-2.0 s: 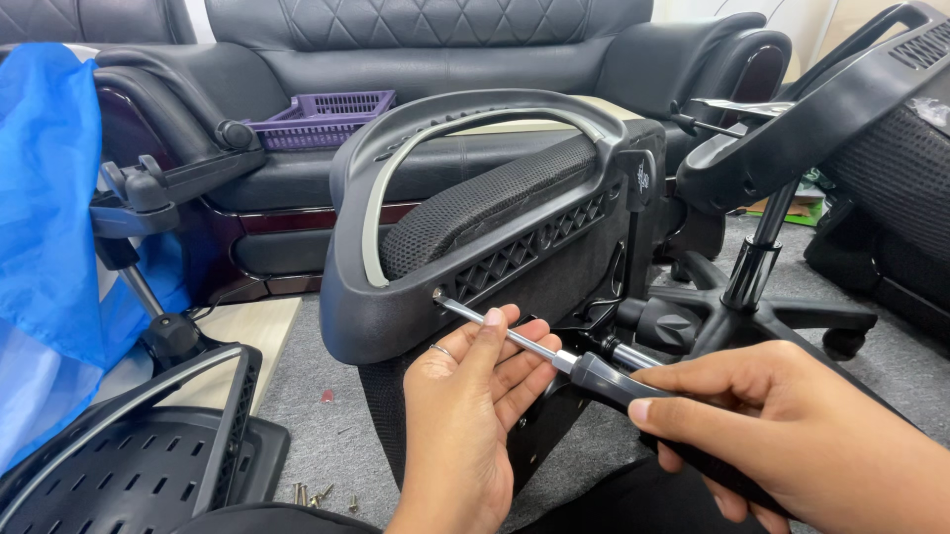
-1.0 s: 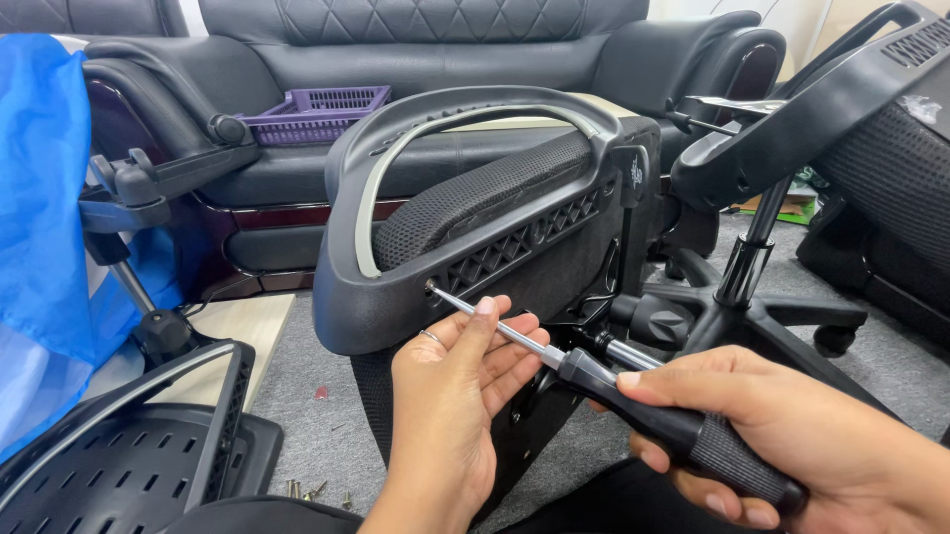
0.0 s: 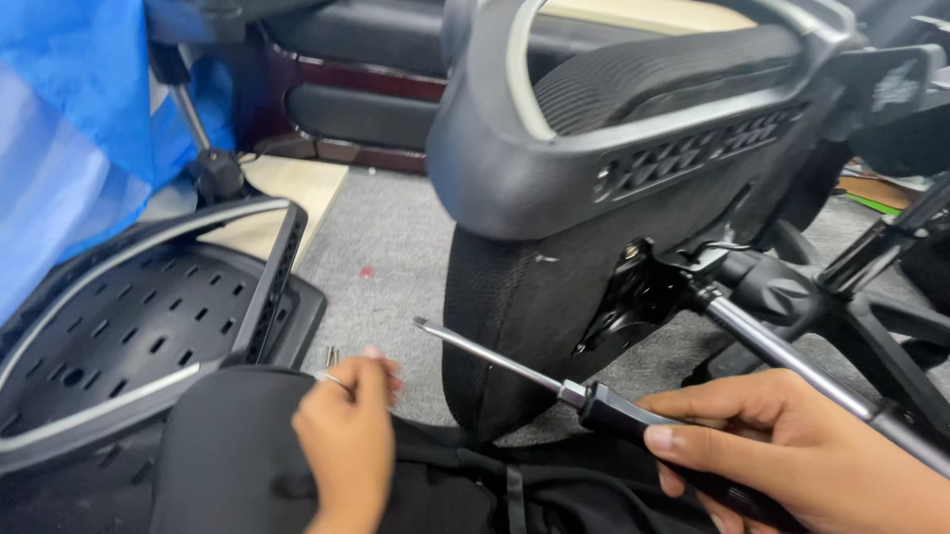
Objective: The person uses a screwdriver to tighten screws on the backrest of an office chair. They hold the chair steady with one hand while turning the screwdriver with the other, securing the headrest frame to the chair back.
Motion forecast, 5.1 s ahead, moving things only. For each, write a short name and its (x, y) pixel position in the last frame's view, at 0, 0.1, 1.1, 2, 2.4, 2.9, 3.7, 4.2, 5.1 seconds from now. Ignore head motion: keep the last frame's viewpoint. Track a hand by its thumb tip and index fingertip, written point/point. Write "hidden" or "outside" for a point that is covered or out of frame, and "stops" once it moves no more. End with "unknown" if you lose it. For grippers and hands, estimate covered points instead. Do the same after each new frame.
black-handled flathead screwdriver: (609, 409) (603, 405) (589, 404) (598, 349) (630, 290) (629, 255) (670, 219) (656, 190) (625, 160)
long metal screw: hidden hidden hidden (364, 291) (535, 360) (576, 317) (627, 265) (616, 242) (591, 214)
left hand: (371, 356)/(392, 373) (337, 336)/(355, 350) (320, 292)/(321, 284) (354, 283)/(350, 281) (519, 354)/(516, 342) (610, 351)/(620, 326) (547, 210)/(543, 133) (559, 251)/(538, 161) (561, 257)/(547, 149)
right hand: (645, 441)/(628, 430) (649, 437)/(642, 436) (632, 439)/(614, 418) (617, 426)/(605, 385) (620, 379)/(627, 359) (619, 309)/(616, 304) (642, 277)/(645, 261) (631, 254)/(637, 241) (604, 222)/(610, 205)

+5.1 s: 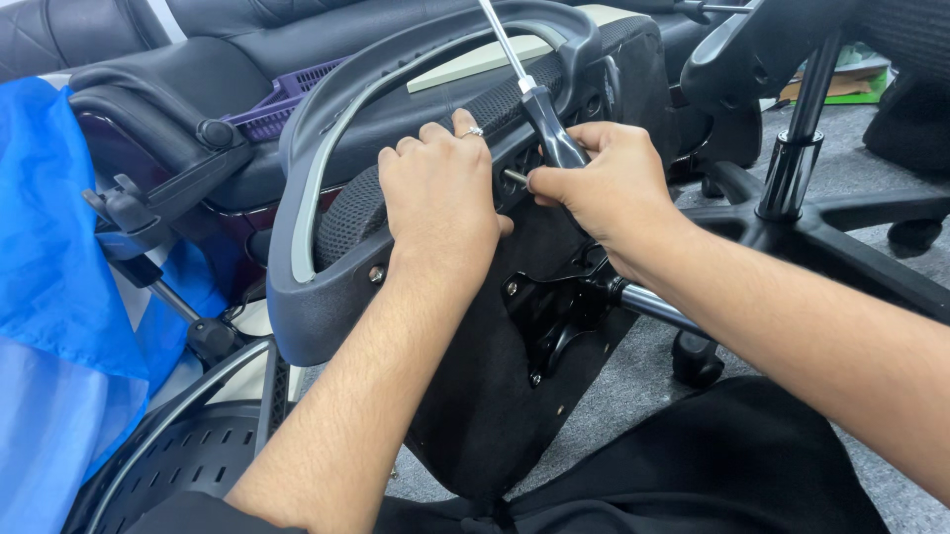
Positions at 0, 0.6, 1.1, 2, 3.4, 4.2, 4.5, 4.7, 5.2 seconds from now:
black-handled flathead screwdriver: (539, 107) (532, 113) (530, 102) (528, 97) (537, 104) (528, 108) stops
long metal screw: (517, 178) (510, 184) (506, 177) (506, 176) (503, 178) stops
right hand: (531, 185)/(538, 162) (522, 185)/(529, 162) (508, 176)/(525, 148) (510, 178)/(517, 158) (506, 171)/(522, 163) (503, 173)/(515, 167) (503, 177)/(513, 162) (500, 187)/(508, 162) (503, 176)/(511, 163)

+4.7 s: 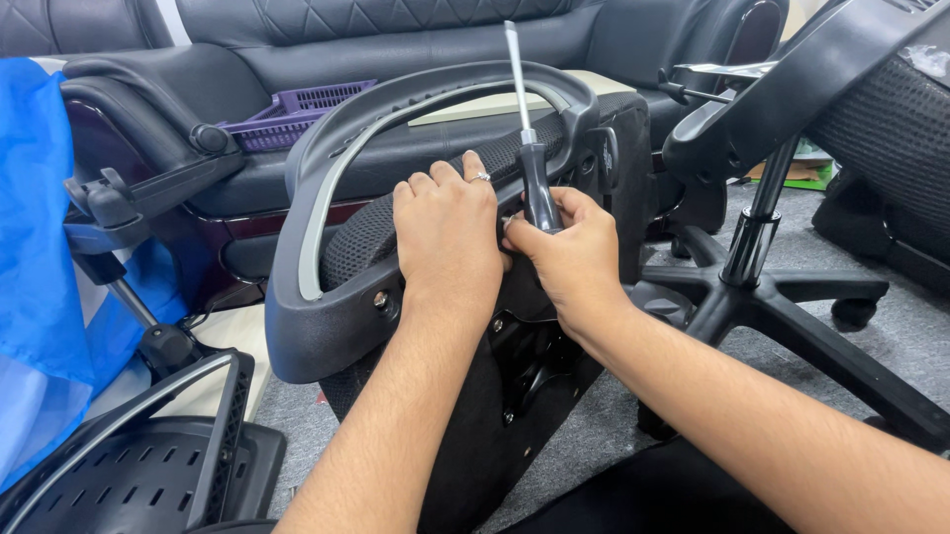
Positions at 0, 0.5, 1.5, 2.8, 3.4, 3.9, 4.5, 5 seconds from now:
left hand: (493, 257)/(459, 155) (491, 256)/(459, 156) (491, 254)/(458, 157) (492, 246)/(459, 154) (478, 231)/(455, 158) stops

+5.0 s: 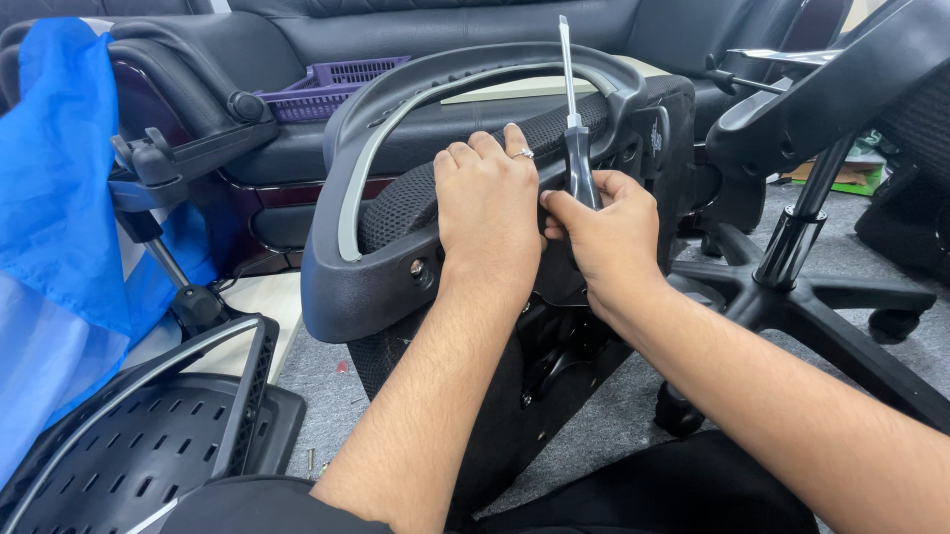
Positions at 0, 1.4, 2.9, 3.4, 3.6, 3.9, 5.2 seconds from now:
black-handled flathead screwdriver: (576, 138) (664, 177) (708, 264) (722, 255) (724, 250) (705, 265) (714, 269)
left hand: (512, 202)/(499, 129) (599, 217)/(579, 214) (570, 206)/(578, 198) (596, 214)/(600, 207) (593, 212)/(597, 207) (587, 216)/(593, 212) (591, 214)/(596, 221)
right hand: (546, 194)/(558, 187) (675, 213)/(664, 219) (747, 300)/(784, 285) (797, 307)/(796, 263) (800, 317)/(821, 245) (782, 295)/(782, 291) (775, 321)/(779, 292)

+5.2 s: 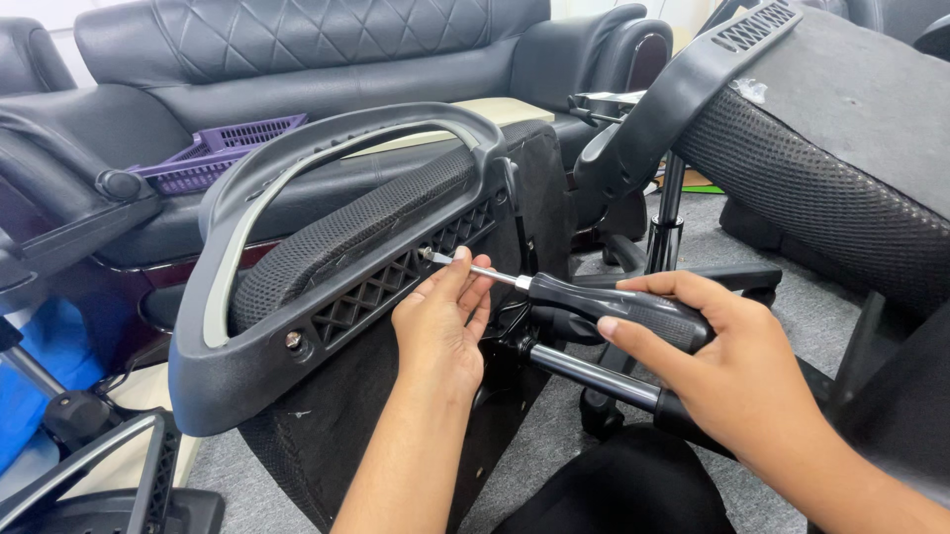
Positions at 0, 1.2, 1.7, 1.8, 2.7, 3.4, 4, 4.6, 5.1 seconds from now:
right hand: (613, 333)/(619, 305) (616, 338)/(632, 307) (632, 289)/(615, 329) (626, 300)/(614, 326) (631, 324)/(622, 328) (613, 325)/(612, 296) (598, 329)/(610, 307) (610, 301)/(599, 305) (614, 288)/(612, 291)

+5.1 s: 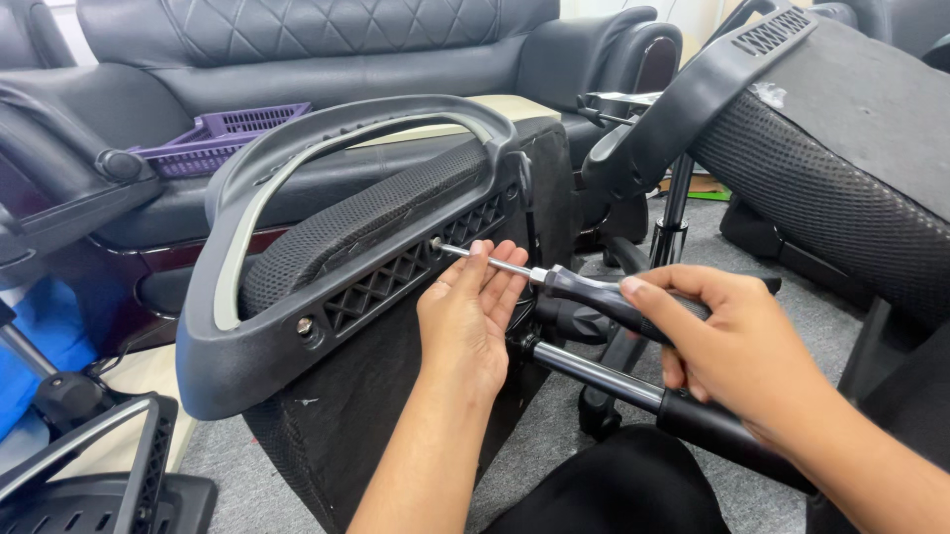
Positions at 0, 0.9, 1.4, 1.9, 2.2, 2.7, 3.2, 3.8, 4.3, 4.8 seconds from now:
black-handled flathead screwdriver: (572, 286) (576, 294) (572, 290) (579, 284) (573, 290) (569, 297) (570, 308) (566, 314) (568, 300) (573, 286)
right hand: (627, 290)/(623, 293) (614, 346)/(628, 302) (632, 305)/(624, 314) (636, 320)/(638, 296) (630, 309)/(640, 319) (626, 312)/(637, 340) (612, 363)/(637, 335) (621, 351)/(626, 364) (642, 293)/(623, 338) (645, 286)/(642, 288)

